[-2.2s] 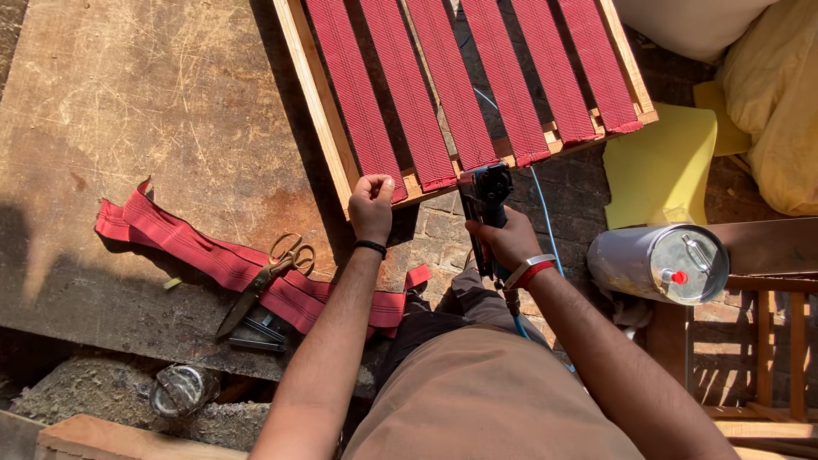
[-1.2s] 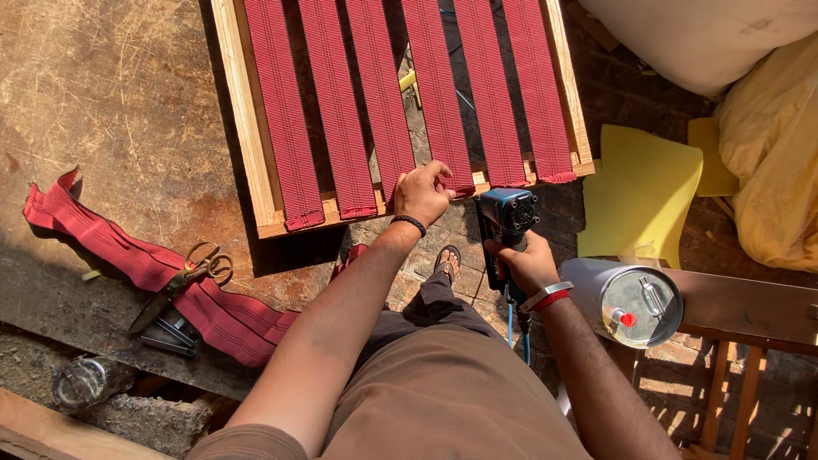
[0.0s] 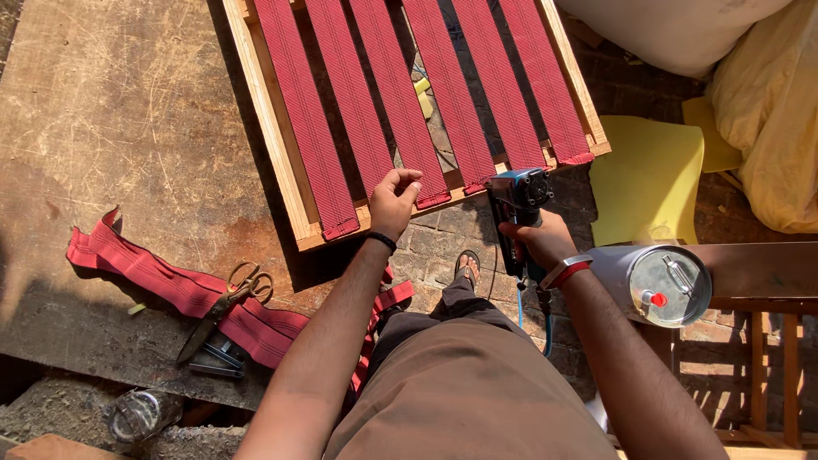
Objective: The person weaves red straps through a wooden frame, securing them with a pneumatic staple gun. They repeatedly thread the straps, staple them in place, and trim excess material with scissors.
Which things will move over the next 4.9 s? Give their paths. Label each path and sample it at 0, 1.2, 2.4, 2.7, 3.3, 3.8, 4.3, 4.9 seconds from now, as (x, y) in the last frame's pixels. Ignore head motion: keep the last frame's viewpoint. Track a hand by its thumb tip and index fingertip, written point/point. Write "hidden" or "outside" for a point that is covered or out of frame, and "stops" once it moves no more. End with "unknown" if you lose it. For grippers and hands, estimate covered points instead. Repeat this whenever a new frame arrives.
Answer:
blue pneumatic staple gun: (519, 211) (579, 177) (647, 190) (638, 164) (617, 163) (645, 184) (654, 167) (458, 129)
wooden frame with six red straps: (415, 109) (415, 109) (415, 109) (415, 109) (415, 109) (415, 109) (420, 46) (328, 28)
left hand: (418, 183)/(420, 175) (491, 148)/(495, 141) (579, 154)/(569, 151) (575, 156)/(567, 151) (528, 145)/(545, 130) (543, 165)/(549, 149) (532, 188)/(549, 139) (367, 255)/(382, 224)
right hand: (505, 228)/(510, 228) (561, 202)/(563, 204) (616, 208)/(623, 213) (611, 188)/(616, 189) (595, 191)/(594, 191) (613, 201)/(613, 203) (621, 185)/(619, 181) (456, 158)/(468, 158)

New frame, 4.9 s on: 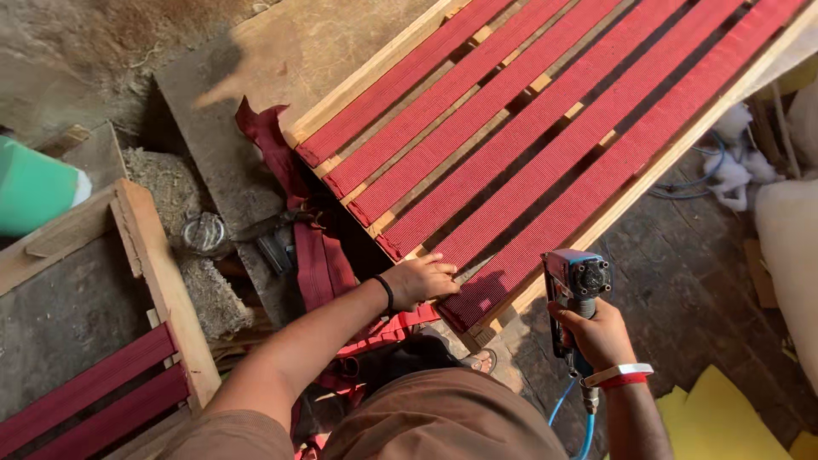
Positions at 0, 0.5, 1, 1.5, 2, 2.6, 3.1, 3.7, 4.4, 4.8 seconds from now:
blue pneumatic staple gun: (575, 294) (446, 211) (457, 110) (441, 81) (459, 81) stops
brass-handled scissors: (284, 221) (284, 221) (284, 221) (284, 221) (284, 221) (301, 204) (284, 211) (502, 62) (528, 25) (528, 25)
wooden frame with six red straps: (550, 141) (457, 81) (439, 56) (370, 68) (349, 84) (349, 84) (349, 84) (349, 84) (501, 11) (481, 36)
left hand: (420, 300)/(451, 292) (341, 221)/(352, 212) (377, 243)/(354, 211) (357, 265)/(344, 255) (278, 301)/(275, 300) (281, 275)/(281, 271) (288, 274)/(290, 270) (294, 263)/(293, 260) (434, 212)/(415, 198) (440, 222)/(425, 192)
right hand: (552, 307)/(561, 315) (447, 234)/(452, 222) (471, 145)/(465, 103) (436, 114)/(438, 86) (302, 207)/(283, 194) (281, 185)/(266, 175) (276, 205)/(286, 195) (484, 92)/(499, 99) (571, 94)/(576, 88) (544, 138)/(553, 139)

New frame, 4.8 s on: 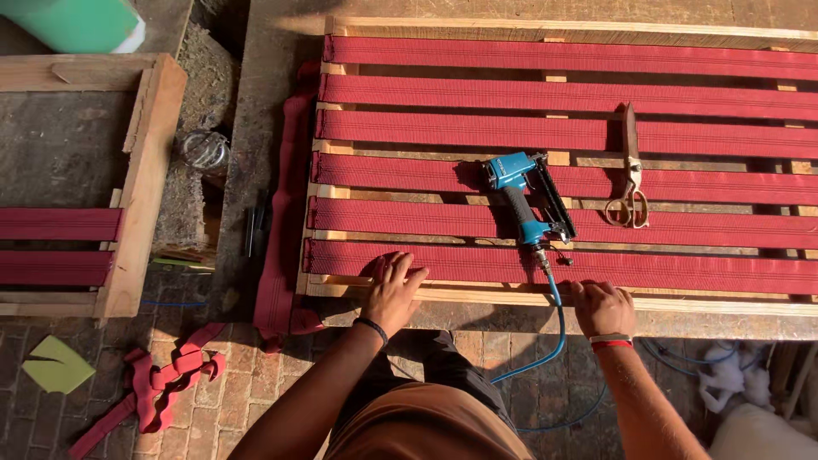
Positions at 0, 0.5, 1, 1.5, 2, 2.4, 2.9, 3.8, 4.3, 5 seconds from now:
wooden frame with six red straps: (569, 166) (503, 153) (442, 209) stops
red webbing strap: (281, 217) (281, 217) (291, 220) (292, 230) (342, 231) (441, 298) (412, 197) (391, 242) (415, 247) (409, 244)
left hand: (422, 301)/(426, 267) (403, 297)/(411, 287) (294, 290)/(276, 288) (272, 277)/(269, 262) (328, 342)/(338, 346) (341, 349)/(347, 317) (411, 344)/(406, 328) (371, 334)/(373, 324) (371, 343)/(374, 328) (347, 358)/(357, 335)
right hand: (573, 283)/(581, 288) (583, 282)/(593, 289) (455, 250)/(461, 246) (321, 269)/(323, 270) (325, 237)/(319, 206) (444, 275)/(446, 248) (420, 157)/(403, 148) (378, 311)/(375, 300) (444, 163)/(419, 146) (420, 161)/(413, 130)

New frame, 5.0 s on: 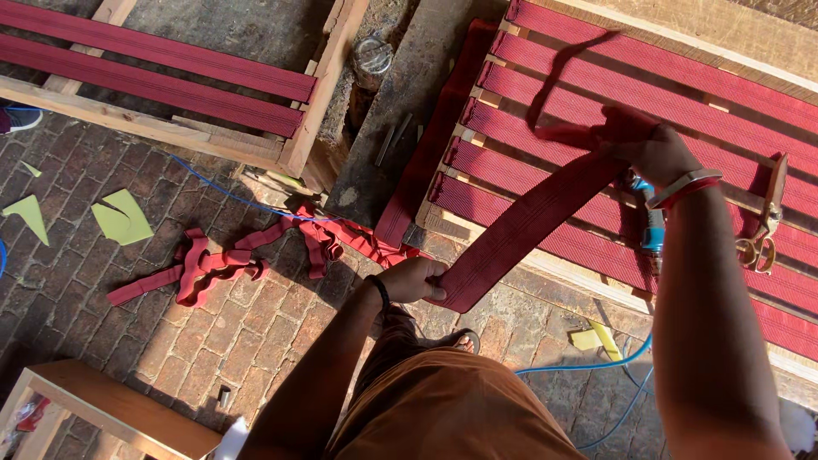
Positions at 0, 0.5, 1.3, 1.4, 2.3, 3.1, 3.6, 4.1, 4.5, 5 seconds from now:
red webbing strap: (537, 217) (505, 229) (495, 254) (489, 273) (486, 233) (474, 234) (473, 244) (486, 220) (482, 217) (485, 186)
left hand: (445, 295)/(456, 280) (482, 197)/(489, 226) (490, 153)/(496, 138) (502, 182)/(499, 180) (465, 187)/(489, 212) (479, 163)/(485, 159) (485, 205)/(491, 192) (524, 150)/(514, 149) (528, 94)/(517, 104) (516, 104)/(511, 107)
right hand: (603, 140)/(602, 111) (494, 239)/(499, 206) (488, 318)/(478, 290) (495, 306)/(488, 280) (507, 285)/(533, 259) (492, 202)/(487, 205) (497, 211)/(485, 205) (510, 170)/(526, 167) (519, 135)/(514, 145) (512, 135)/(508, 134)

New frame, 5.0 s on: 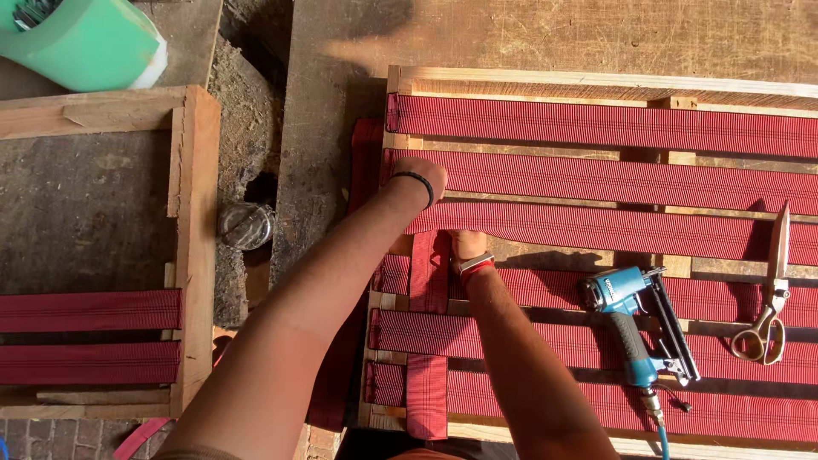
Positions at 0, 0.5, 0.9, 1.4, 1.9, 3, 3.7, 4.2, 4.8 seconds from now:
blue pneumatic staple gun: (635, 319) (635, 319) (635, 319) (635, 319) (635, 319) (635, 319) (641, 311) (639, 297) (480, 70)
red webbing strap: (428, 300) (435, 173) (432, 254) (439, 202) (440, 175) (440, 176) (442, 187) (444, 187) (449, 184)
left hand: (434, 191)/(430, 193) (452, 55)/(445, 56) (438, 99)/(436, 108) (432, 96)/(431, 97) (427, 57)/(420, 50) (416, 56)/(421, 57) (428, 81)/(428, 81) (440, 74)/(431, 77) (434, 76)/(438, 78)
right hand: (442, 226)/(437, 222) (449, 174)/(475, 149) (427, 142)/(435, 151) (459, 142)/(446, 142) (457, 86)/(464, 65) (452, 79)/(447, 72) (604, 298)/(628, 289) (611, 327)/(652, 308) (467, 98)/(475, 105)

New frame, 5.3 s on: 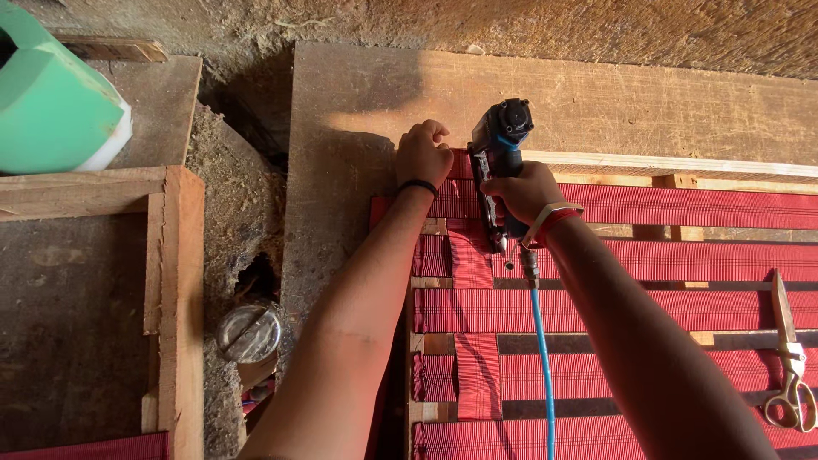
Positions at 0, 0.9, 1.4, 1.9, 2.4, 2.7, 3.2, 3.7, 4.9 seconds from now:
blue pneumatic staple gun: (502, 160) (498, 160) (659, 291) (653, 328) stops
red webbing strap: (381, 215) (381, 215) (381, 215) (371, 361) outside outside outside outside outside
left hand: (440, 146)/(442, 135) (406, 138)/(401, 120) (398, 157)/(388, 149) (367, 422)/(351, 392) outside outside outside outside outside
right hand: (486, 185)/(493, 193) (476, 182)/(482, 191) (620, 311)/(646, 272) (539, 396)/(547, 379) outside outside outside outside outside

